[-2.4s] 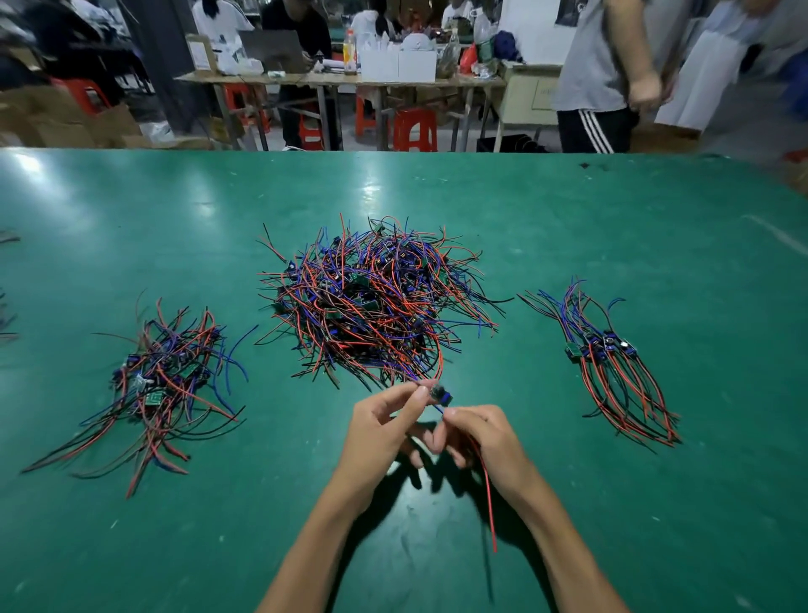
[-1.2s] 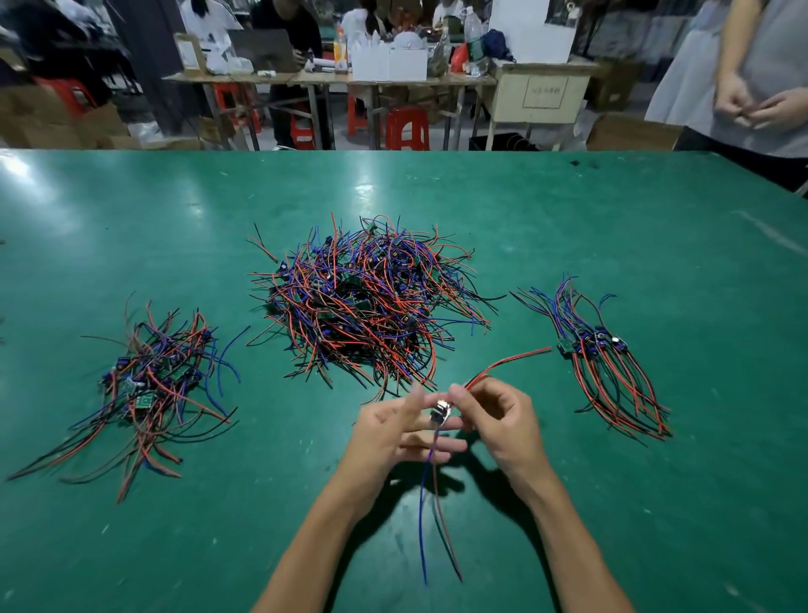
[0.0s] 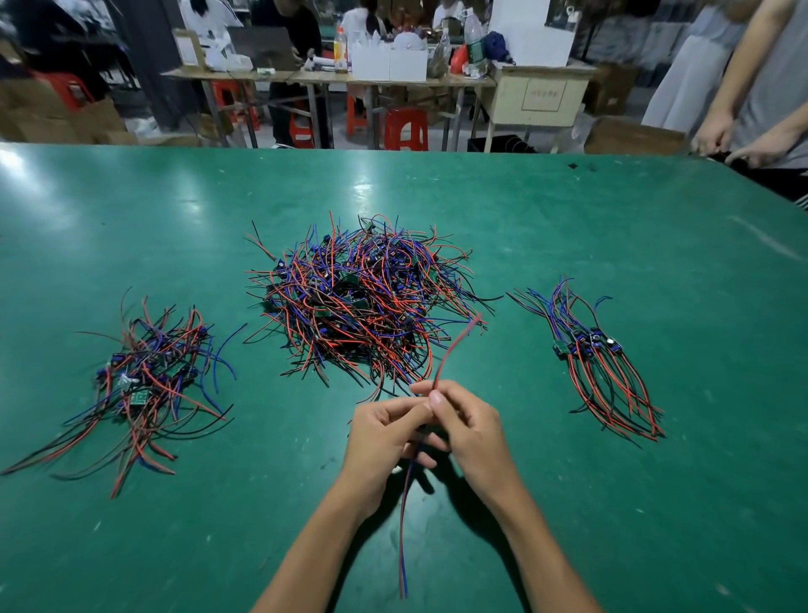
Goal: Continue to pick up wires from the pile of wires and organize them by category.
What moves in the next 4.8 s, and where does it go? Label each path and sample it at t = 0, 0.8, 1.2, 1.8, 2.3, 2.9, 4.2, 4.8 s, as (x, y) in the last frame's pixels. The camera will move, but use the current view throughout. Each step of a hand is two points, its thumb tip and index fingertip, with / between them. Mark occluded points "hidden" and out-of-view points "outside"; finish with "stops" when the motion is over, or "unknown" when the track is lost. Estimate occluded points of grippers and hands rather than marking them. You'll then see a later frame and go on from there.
small circuit board with red, black and blue wires: (423, 423) (397, 472) (376, 380) (450, 392) (419, 431) (413, 460) (470, 395) (472, 383)
left hand: (436, 406)/(448, 411) (436, 440)/(444, 450) (370, 367)/(386, 360) (404, 385)/(414, 375) (431, 411)/(438, 406) (439, 422)/(449, 446) (413, 409)/(418, 416) (410, 403)/(412, 415)
right hand: (435, 391)/(413, 393) (492, 355)/(469, 366) (381, 429)/(393, 394) (454, 372)/(439, 380) (433, 382)/(419, 374) (456, 379)/(434, 388) (513, 362)/(499, 361) (522, 357)/(511, 365)

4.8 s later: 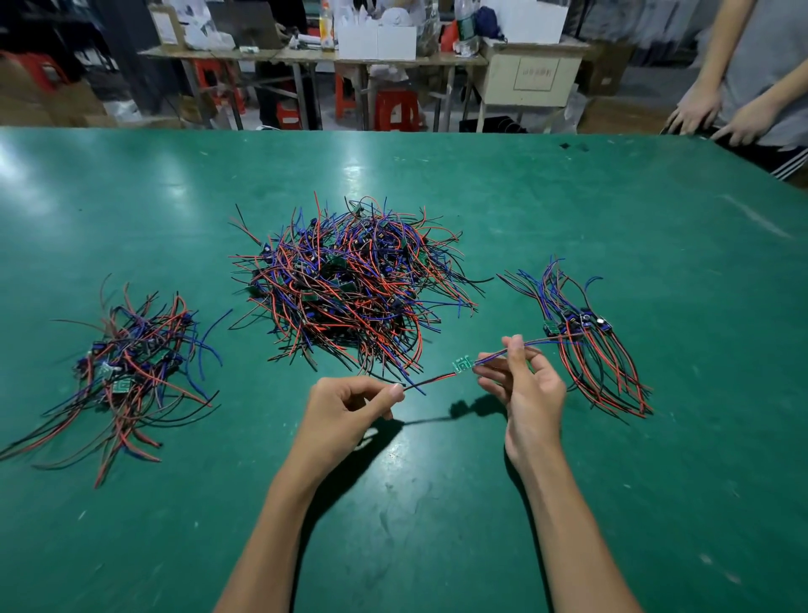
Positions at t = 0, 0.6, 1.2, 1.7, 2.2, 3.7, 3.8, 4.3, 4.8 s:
small circuit board with red, black and blue wires: (462, 364) (577, 325) hidden hidden hidden hidden hidden hidden hidden
small circuit board with red, black and blue wires: hidden hidden hidden (409, 320) (407, 366) (169, 353) (185, 350) (193, 355) (193, 355)
small circuit board with red, black and blue wires: hidden hidden hidden hidden hidden hidden hidden (438, 292) (415, 368)
left hand: (398, 385)/(402, 397) (398, 380)/(410, 394) (383, 377)/(400, 390) (383, 371)/(400, 374) (390, 362)/(394, 351) (198, 373)/(181, 363) (193, 373)/(178, 345) (278, 353)/(289, 342) (410, 365)/(418, 357)
right hand: (512, 336)/(501, 345) (575, 286)/(595, 291) (428, 322)/(432, 321) (441, 327)/(439, 330) (440, 365)/(432, 367) (454, 298)/(474, 295) (450, 296)/(472, 302) (481, 314)/(482, 325) (468, 377)/(458, 390)

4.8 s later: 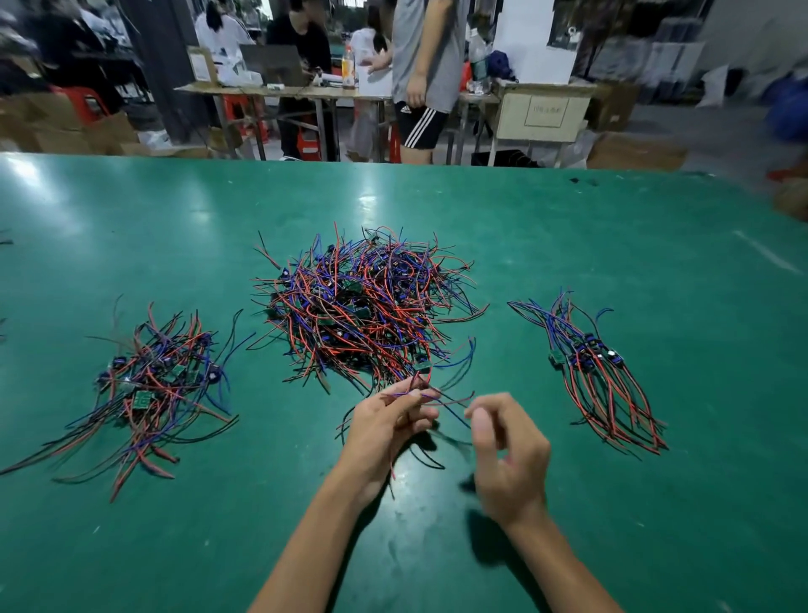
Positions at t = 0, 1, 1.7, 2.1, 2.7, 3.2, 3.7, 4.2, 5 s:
small circuit board with red, black and blue wires: (427, 394) (496, 379) (416, 419) (210, 341) hidden hidden hidden hidden hidden
small circuit board with red, black and blue wires: hidden hidden hidden (382, 423) (406, 433) (392, 437) (401, 455) (403, 445) (235, 367)
left hand: (422, 391)/(429, 384) (396, 389)/(402, 382) (422, 382)/(437, 393) (220, 345)/(202, 351) (410, 437)/(415, 416) (389, 433)/(400, 417) (410, 455)/(404, 459) (415, 440)/(407, 454) (260, 357)/(260, 357)
right hand: (479, 406)/(469, 418) (524, 384)/(506, 396) (408, 449)/(414, 443) (421, 434)/(438, 420) (436, 430)/(441, 439) (417, 436)/(421, 434) (416, 452)/(424, 449) (431, 428)/(443, 433) (454, 416)/(448, 413)

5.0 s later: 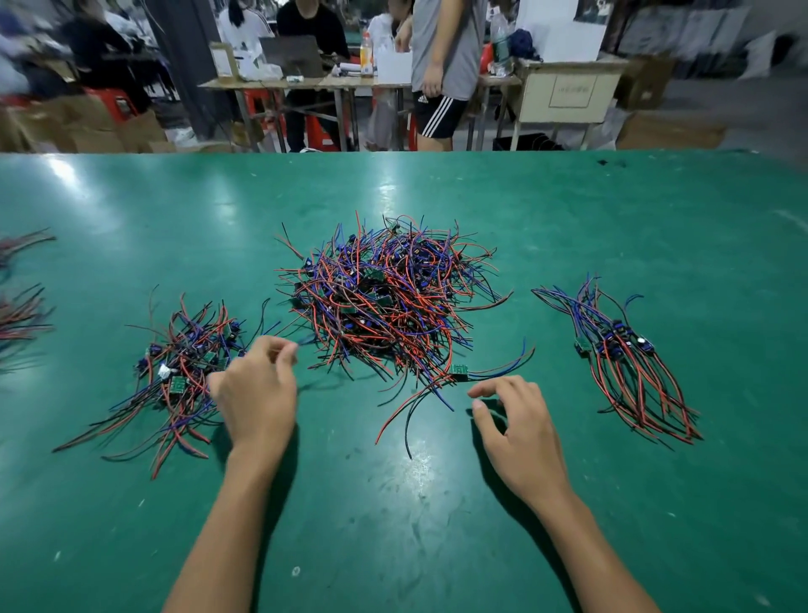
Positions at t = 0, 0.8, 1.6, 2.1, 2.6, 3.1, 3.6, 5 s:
small circuit board with red, black and blue wires: (460, 373) (467, 385) (427, 420) (464, 413) (493, 417) (471, 433) (464, 443) (438, 390)
left hand: (286, 344)/(286, 345) (462, 401)/(466, 377) (449, 399)/(449, 382) (470, 426)/(466, 382) (470, 402)/(474, 417) (472, 413)/(488, 428) (472, 421)/(486, 437) (429, 378)/(440, 380)
right hand: (477, 402)/(471, 399) (484, 384)/(483, 381) (483, 383)/(489, 396) (491, 389)/(479, 399) (504, 386)/(493, 388) (478, 391)/(462, 394) (481, 397)/(463, 408) (426, 434)/(446, 401)

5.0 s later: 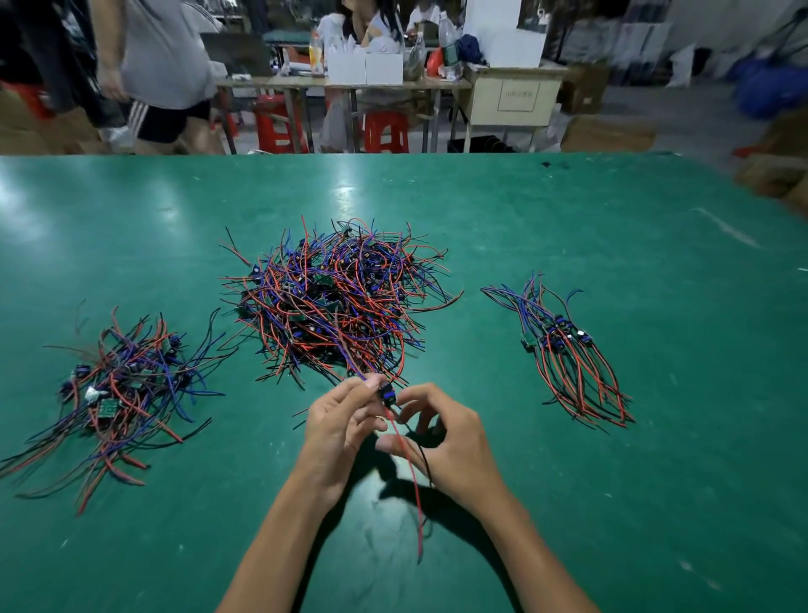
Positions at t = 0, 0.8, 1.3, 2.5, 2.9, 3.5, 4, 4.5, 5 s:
small circuit board with red, black and blue wires: (386, 394) (424, 387) (398, 412) (406, 429) (400, 420) (443, 388) (487, 323) (551, 332) hidden
left hand: (377, 382)/(388, 383) (402, 414)/(403, 384) (407, 404)/(408, 383) (414, 415)/(423, 431) (409, 410)/(422, 425) (403, 422)/(414, 414) (362, 381)/(370, 378) (345, 379)/(359, 376) (347, 382)/(363, 383)
right hand: (375, 440)/(395, 404) (435, 382)/(421, 402) (408, 395)/(402, 384) (478, 363)/(459, 362) (473, 353)/(455, 354) (489, 354)/(469, 365) (542, 309)/(517, 314) (566, 346)/(554, 340) (534, 331)/(564, 309)

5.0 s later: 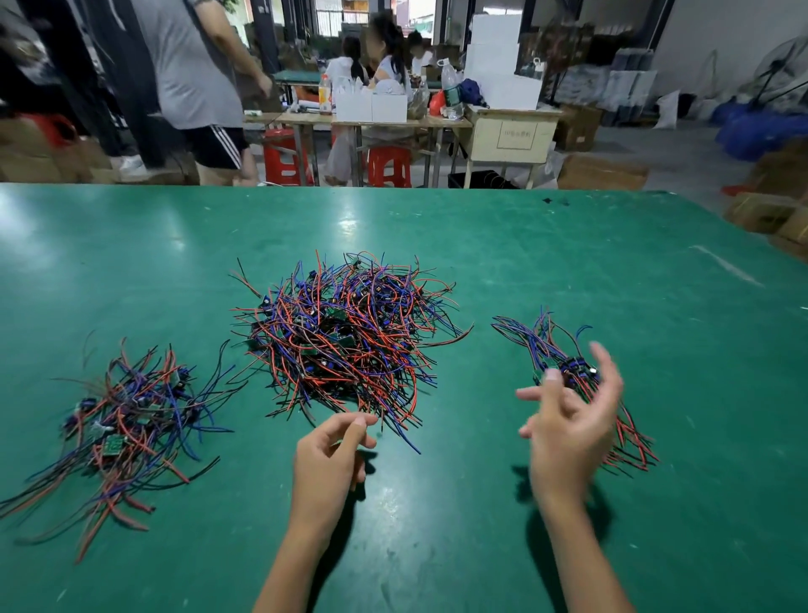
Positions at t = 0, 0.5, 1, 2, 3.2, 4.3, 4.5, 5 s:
small circuit board with red, black and blue wires: hidden hidden (410, 378) (375, 403) (439, 457) (457, 411) (450, 425) (438, 439)
left hand: (361, 420)/(378, 422) (370, 424)/(386, 428) (359, 417)/(374, 416) (349, 400)/(370, 402) (412, 463)/(422, 476) (271, 397)/(330, 386) (250, 409)/(302, 408) (436, 441)/(445, 416)
right hand: (553, 371)/(583, 350) (412, 375)/(410, 374) (437, 384)/(435, 383) (407, 415)/(406, 411) (453, 430)/(447, 425) (469, 397)/(458, 401) (458, 396)/(442, 399) (441, 412)/(434, 414)

